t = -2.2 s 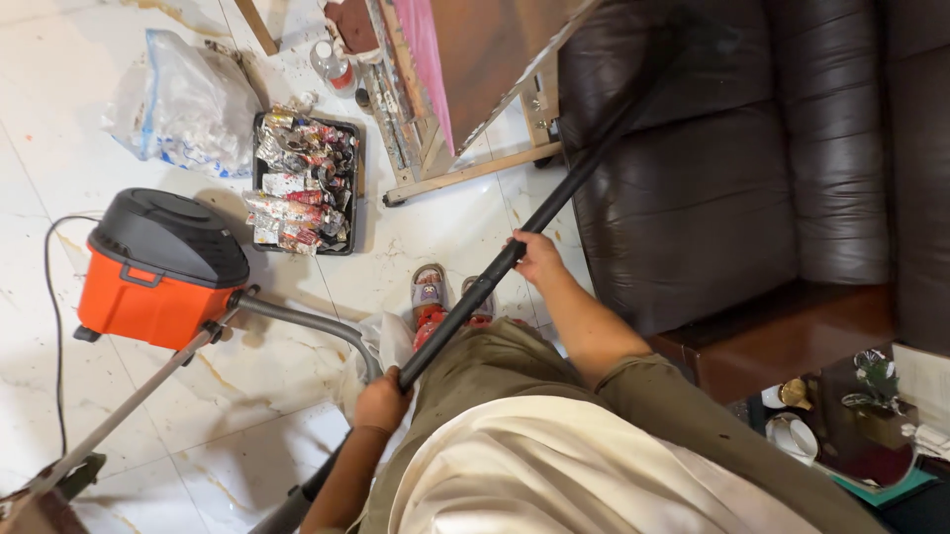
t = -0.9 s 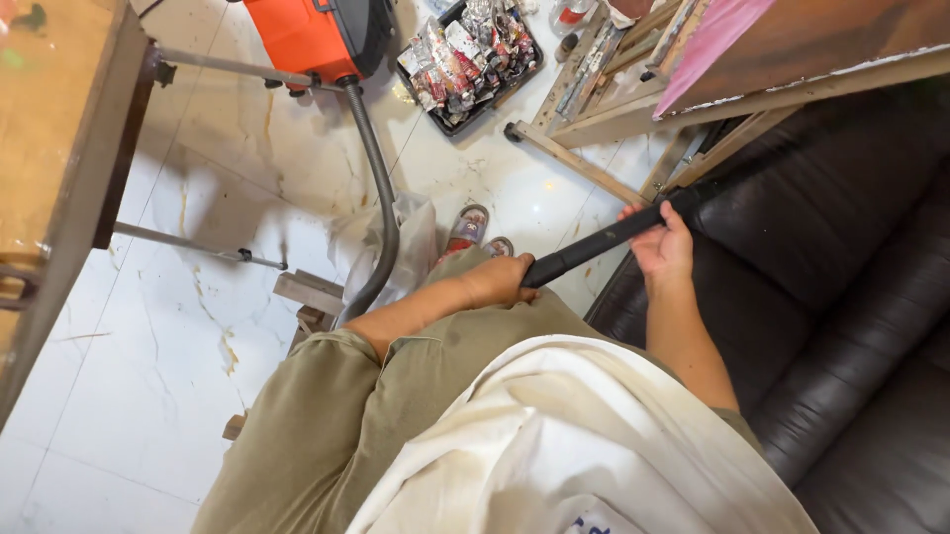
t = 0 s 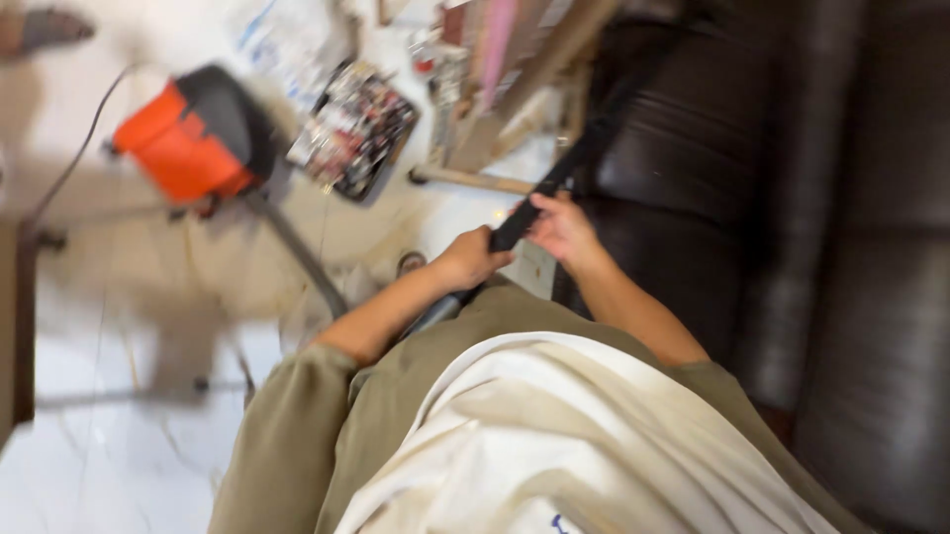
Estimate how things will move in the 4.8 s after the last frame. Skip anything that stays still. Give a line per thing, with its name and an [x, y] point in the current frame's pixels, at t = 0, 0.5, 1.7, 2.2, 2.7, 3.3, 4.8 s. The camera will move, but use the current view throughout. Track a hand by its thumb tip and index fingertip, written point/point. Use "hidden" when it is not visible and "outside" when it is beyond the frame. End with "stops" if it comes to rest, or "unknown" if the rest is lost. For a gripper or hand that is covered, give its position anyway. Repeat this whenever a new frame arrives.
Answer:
black vacuum wand with gray hose: [576, 153] [639, 118] [651, 143] [705, 128] [710, 136] [708, 141] [736, 128]
left hand: [511, 258]/[492, 248] [533, 249]/[518, 245] [543, 253]/[524, 247] [580, 216]/[575, 224] [591, 222]/[583, 225] [594, 218]/[589, 213] [650, 204]/[638, 204]
right hand: [537, 199]/[539, 195] [565, 212]/[575, 193] [619, 260]/[619, 246] [604, 254]/[590, 202] [592, 234]/[597, 195] [597, 237]/[601, 195] [638, 222]/[649, 181]

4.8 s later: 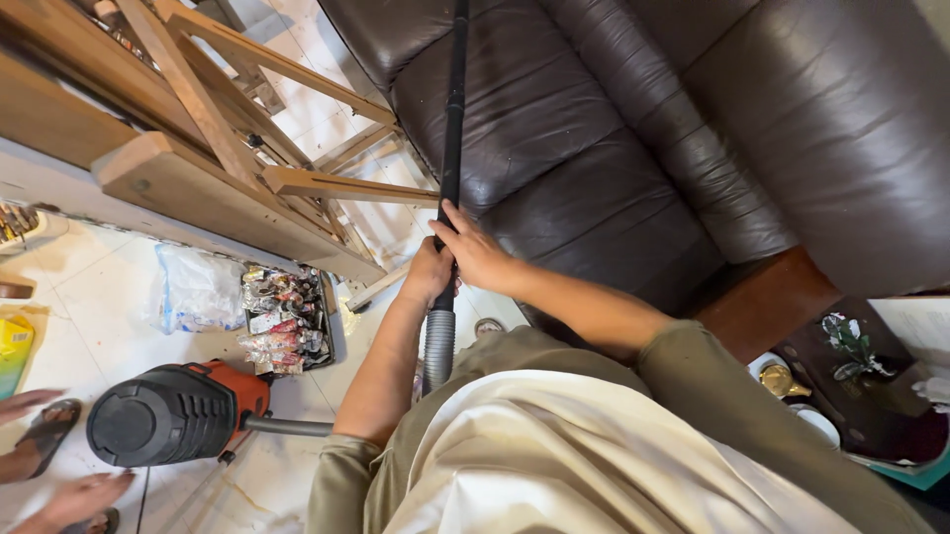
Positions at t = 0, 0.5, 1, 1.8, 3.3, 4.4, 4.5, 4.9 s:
black vacuum wand with gray hose: [453, 141] [452, 121] [456, 123] [437, 170] [382, 106] [340, 121] [342, 133] [333, 128]
left hand: [452, 245]/[449, 249] [446, 214]/[459, 228] [475, 287]/[452, 261] [478, 284]/[465, 271] [424, 282]/[415, 267] [404, 272]/[378, 246] [408, 289]/[381, 260] [399, 276]/[373, 250]
right hand: [459, 263]/[434, 231] [455, 217]/[449, 187] [449, 226]/[468, 171] [447, 180]/[470, 146] [396, 180]/[422, 144] [368, 189]/[388, 148] [372, 204]/[391, 161] [363, 195]/[382, 153]

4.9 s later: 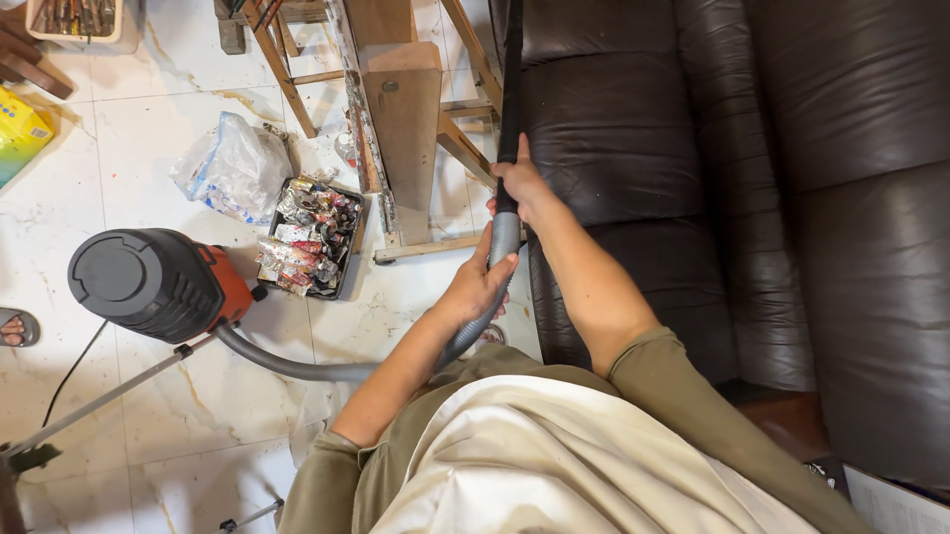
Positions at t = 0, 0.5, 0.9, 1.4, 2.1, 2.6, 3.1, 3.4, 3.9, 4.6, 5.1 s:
black vacuum wand with gray hose: [511, 96] [510, 155] [520, 127] [518, 182] [483, 235] [471, 261] [468, 279] [468, 280] [466, 280] [468, 282] [501, 255]
left hand: [515, 262]/[488, 225] [503, 343]/[483, 298] [520, 289]/[497, 247] [506, 376]/[489, 328] [435, 464]/[430, 401] [459, 335]/[428, 293] [450, 362]/[438, 309] [450, 360]/[437, 311] [452, 367]/[430, 309] [461, 386]/[439, 337] [481, 388]/[462, 358]
right hand: [494, 168]/[524, 137] [491, 241]/[519, 206] [501, 192]/[528, 160] [493, 270]/[524, 233] [441, 343]/[473, 302] [429, 366]/[449, 333] [401, 420]/[430, 380] [403, 427]/[432, 382] [401, 418]/[431, 376] [410, 428]/[441, 389] [479, 376]/[487, 377]

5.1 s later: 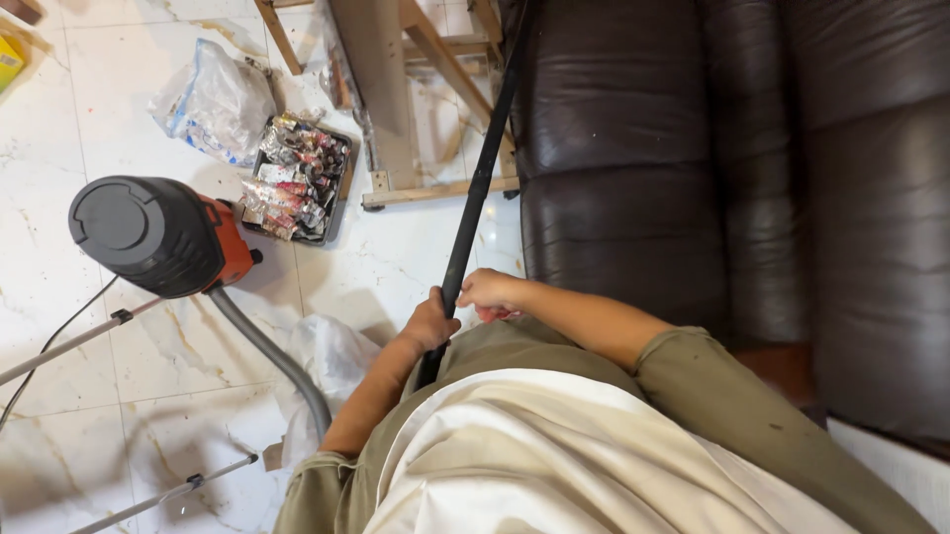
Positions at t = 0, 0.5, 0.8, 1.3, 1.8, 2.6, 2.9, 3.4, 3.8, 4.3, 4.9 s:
black vacuum wand with gray hose: [481, 181] [496, 150] [495, 143] [503, 101] [545, 80] [539, 106] [548, 92] [533, 85] [530, 66] outside outside
left hand: [458, 318]/[440, 290] [481, 272]/[465, 260] [475, 272]/[460, 262] [475, 253]/[461, 237] [491, 203]/[481, 187] [512, 150]/[513, 140] [518, 219]/[502, 184] [511, 180]/[496, 175] [506, 146]/[497, 133] [551, 66]/[534, 55] [595, 28]/[573, 23]
right hand: [456, 305]/[465, 308] [486, 221]/[498, 216] [480, 213]/[491, 210] [480, 159]/[478, 161] [518, 112]/[512, 121] [518, 159]/[531, 150] [534, 127]/[549, 117] [510, 140]/[532, 129] [510, 115]/[534, 101] [556, 24]/[574, 13] outside

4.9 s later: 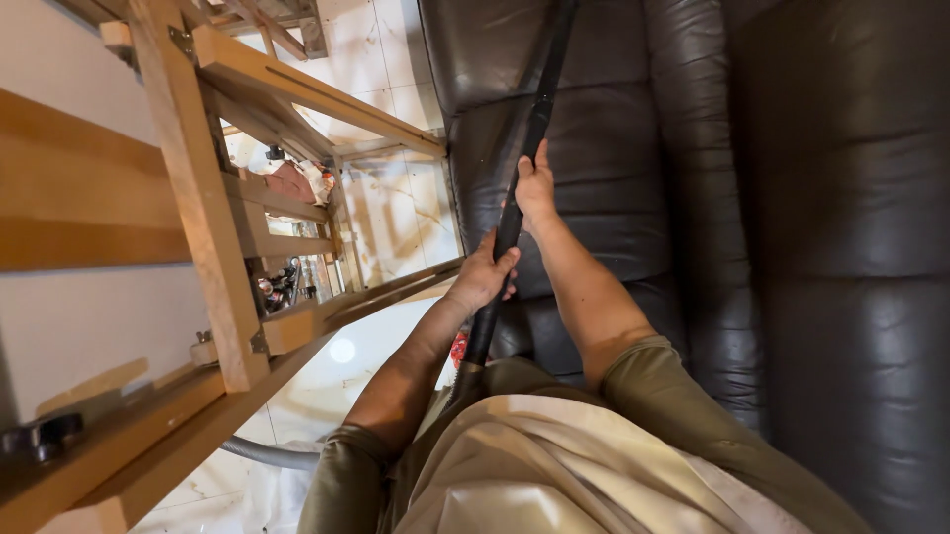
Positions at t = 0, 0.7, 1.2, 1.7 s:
left hand: [518, 251]/[500, 225] [513, 273]/[504, 261] [488, 264]/[484, 265] [494, 267]/[489, 270]

